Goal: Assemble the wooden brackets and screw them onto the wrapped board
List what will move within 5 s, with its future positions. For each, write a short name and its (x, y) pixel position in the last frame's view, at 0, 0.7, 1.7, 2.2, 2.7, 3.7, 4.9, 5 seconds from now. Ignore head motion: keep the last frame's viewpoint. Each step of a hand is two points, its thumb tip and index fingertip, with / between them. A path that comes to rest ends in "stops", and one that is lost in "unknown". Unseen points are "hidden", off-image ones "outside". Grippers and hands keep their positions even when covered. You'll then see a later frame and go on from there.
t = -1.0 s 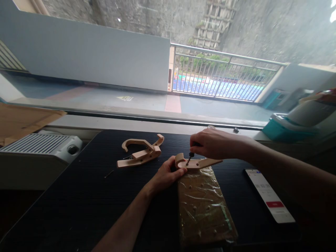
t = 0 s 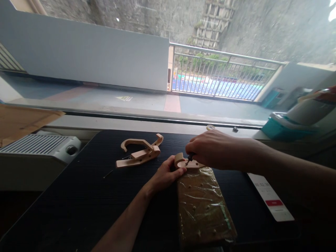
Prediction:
right hand: (199, 156)/(200, 160) (195, 153)/(195, 156) (193, 153)/(193, 156) (193, 154)/(195, 161) (196, 154)/(197, 158) (194, 156)/(194, 162) stops

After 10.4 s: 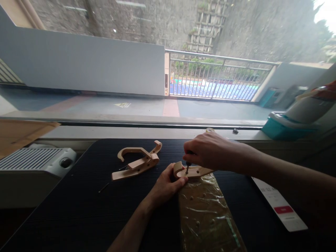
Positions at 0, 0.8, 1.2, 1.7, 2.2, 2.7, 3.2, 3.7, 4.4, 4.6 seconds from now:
black-handled screwdriver: (188, 162) (190, 161) (191, 160) (189, 163) (194, 155) (216, 158) (210, 159) (190, 189) (194, 194) (190, 197)
wooden hook bracket: (194, 172) (194, 171) (194, 171) (194, 172) (192, 170) (187, 178) (180, 172) (178, 175) (173, 171) (172, 171)
tape-wrapped brown board: (207, 212) (207, 212) (207, 212) (207, 212) (209, 211) (205, 173) (193, 154) (189, 153) (192, 165) (192, 165)
left hand: (186, 178)/(185, 171) (187, 178)/(185, 171) (187, 178)/(185, 170) (187, 178)/(186, 170) (186, 174)/(183, 168) (178, 170)/(170, 162) (182, 164)/(179, 146) (183, 167)/(168, 146) (176, 167)/(172, 156) (174, 168)/(172, 156)
right hand: (186, 157)/(194, 159) (191, 159)/(197, 162) (191, 156)/(196, 160) (191, 161)/(195, 165) (193, 144)/(198, 148) (226, 155)/(222, 157) (216, 166)/(214, 161) (193, 192)/(186, 184) (199, 203)/(192, 189) (195, 206)/(189, 190)

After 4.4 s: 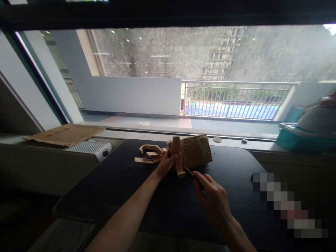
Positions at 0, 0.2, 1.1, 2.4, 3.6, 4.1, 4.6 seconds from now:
black-handled screwdriver: (193, 175) (189, 175) (183, 172) (185, 176) (184, 174) (182, 173) (188, 175)
wooden hook bracket: (178, 159) (178, 159) (179, 164) (179, 165) (180, 164) (180, 163) (180, 166)
tape-wrapped brown board: (192, 151) (192, 151) (185, 153) stops
left hand: (180, 154)/(179, 149) (179, 154)/(179, 149) (180, 157)/(176, 151) (182, 159)/(176, 150) (182, 160)/(177, 152) stops
right hand: (196, 182)/(193, 172) (193, 181)/(189, 172) (192, 181)/(183, 174) (189, 182)/(185, 176) (190, 181)/(185, 176) (188, 185)/(181, 176) (189, 180)/(185, 172)

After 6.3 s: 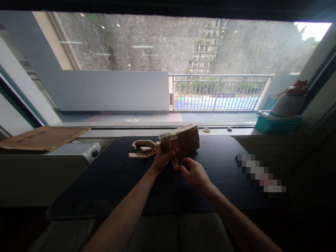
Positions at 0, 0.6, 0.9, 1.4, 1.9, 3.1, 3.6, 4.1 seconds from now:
black-handled screwdriver: (182, 163) (179, 163) (179, 163) (178, 161) (175, 161) (181, 164) (176, 161) (184, 165)
right hand: (181, 166)/(180, 161) (184, 169)/(181, 168) (185, 169)/(181, 166) (183, 168)/(180, 166) (184, 168)/(177, 164) (184, 164)/(180, 161) (183, 166)/(178, 166) (183, 166)/(181, 161)

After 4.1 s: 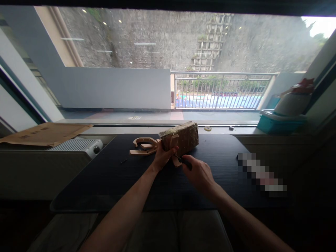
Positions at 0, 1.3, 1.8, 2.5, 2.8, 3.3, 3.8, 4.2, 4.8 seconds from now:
black-handled screwdriver: (185, 162) (183, 157) (178, 154) (182, 154) (180, 154) (179, 154) (176, 153) (182, 158) (178, 156)
right hand: (184, 164)/(181, 159) (183, 160)/(180, 157) (183, 160)/(179, 158) (185, 158)/(183, 155) (184, 156)/(182, 155) (182, 154)/(181, 155) (184, 155)/(179, 156) (183, 160)/(181, 156) (184, 162)/(179, 159)

